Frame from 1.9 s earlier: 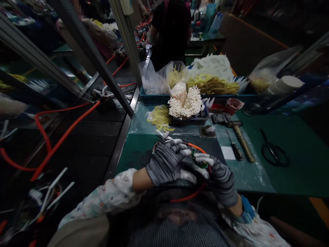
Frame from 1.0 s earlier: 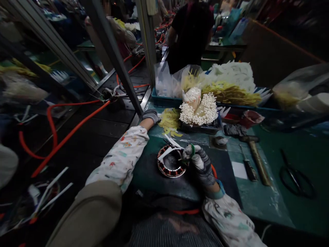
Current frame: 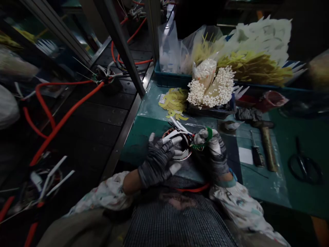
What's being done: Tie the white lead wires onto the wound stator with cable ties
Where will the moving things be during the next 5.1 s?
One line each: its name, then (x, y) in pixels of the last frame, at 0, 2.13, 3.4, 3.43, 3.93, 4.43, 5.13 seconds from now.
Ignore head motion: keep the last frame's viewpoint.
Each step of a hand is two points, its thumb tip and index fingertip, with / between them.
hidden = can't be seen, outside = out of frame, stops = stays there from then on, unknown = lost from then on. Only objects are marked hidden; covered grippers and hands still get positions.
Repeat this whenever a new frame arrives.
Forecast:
wound stator with white leads and orange cable: (176, 144) (185, 160) (189, 151) (188, 150) (181, 142) stops
green curved circuit board: (204, 139) hidden (185, 164) (184, 163) (178, 149) (179, 149) (184, 149)
left hand: (179, 160)/(182, 155) (184, 174)/(185, 149) (191, 166)/(191, 141) (191, 166)/(190, 140) (174, 145)/(179, 131) (175, 154)/(181, 147) (186, 159)/(181, 152)
right hand: (210, 136)/(200, 137) (187, 167)/(195, 146) (195, 162)/(186, 153) (194, 162)/(184, 153) (188, 141)/(180, 139) (207, 107)/(212, 104) (245, 133)/(242, 131)

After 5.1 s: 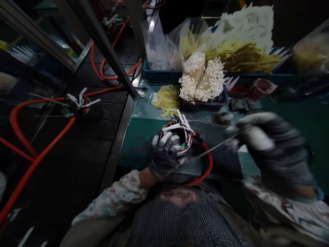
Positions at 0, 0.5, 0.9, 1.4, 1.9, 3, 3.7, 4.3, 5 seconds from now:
green curved circuit board: (181, 146) (181, 147) hidden hidden hidden (182, 147) (181, 144) (184, 138) (185, 137)
white cable tie: (216, 147) (192, 159) (177, 136) (184, 137) (183, 136) (186, 145) (193, 136) (193, 126) (193, 127)
left hand: (185, 155)/(179, 149) (183, 154)/(179, 148) (183, 152)/(180, 151) (183, 153)/(180, 151) (183, 152)/(179, 149) (170, 148)/(178, 147) (172, 151)/(170, 145) (179, 149)/(175, 146) (179, 151)/(175, 146)
right hand: (238, 123)/(235, 121) (207, 168)/(195, 172) (179, 142)/(176, 140) (186, 143)/(182, 142) (185, 147)/(180, 147) (182, 134)/(181, 122) (199, 130)/(193, 130) (189, 104)/(196, 107) (212, 147)/(217, 147)

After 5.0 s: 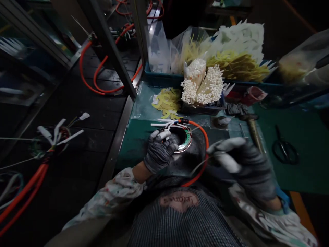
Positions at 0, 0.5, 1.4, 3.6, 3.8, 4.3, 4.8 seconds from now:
wound stator with white leads and orange cable: (177, 137) (178, 137) (177, 137) (177, 137) (177, 133) (181, 153) (184, 156)
green curved circuit board: (187, 139) (186, 141) hidden (182, 142) (182, 141) (189, 158) (190, 161)
white cable tie: (194, 129) (194, 130) (194, 128) (191, 127) (194, 127) (209, 170) (201, 167)
white cable tie: (199, 165) (191, 157) (180, 150) (179, 154) (176, 151) (188, 181) (189, 181)
small glue bottle with nozzle: (223, 121) (223, 121) (223, 121) (236, 122) (203, 147) (193, 170) (194, 170)
left hand: (180, 153)/(176, 148) (181, 153)/(176, 148) (179, 152)/(178, 148) (174, 129)/(173, 121) (172, 128)/(171, 120) (176, 155)/(181, 143) (178, 164)/(182, 148)
right hand: (217, 148)/(222, 148) (222, 163)/(222, 162) (182, 143)/(180, 136) (232, 122)/(233, 122) (201, 152)/(204, 146) (195, 173)/(192, 164) (196, 171)/(194, 168)

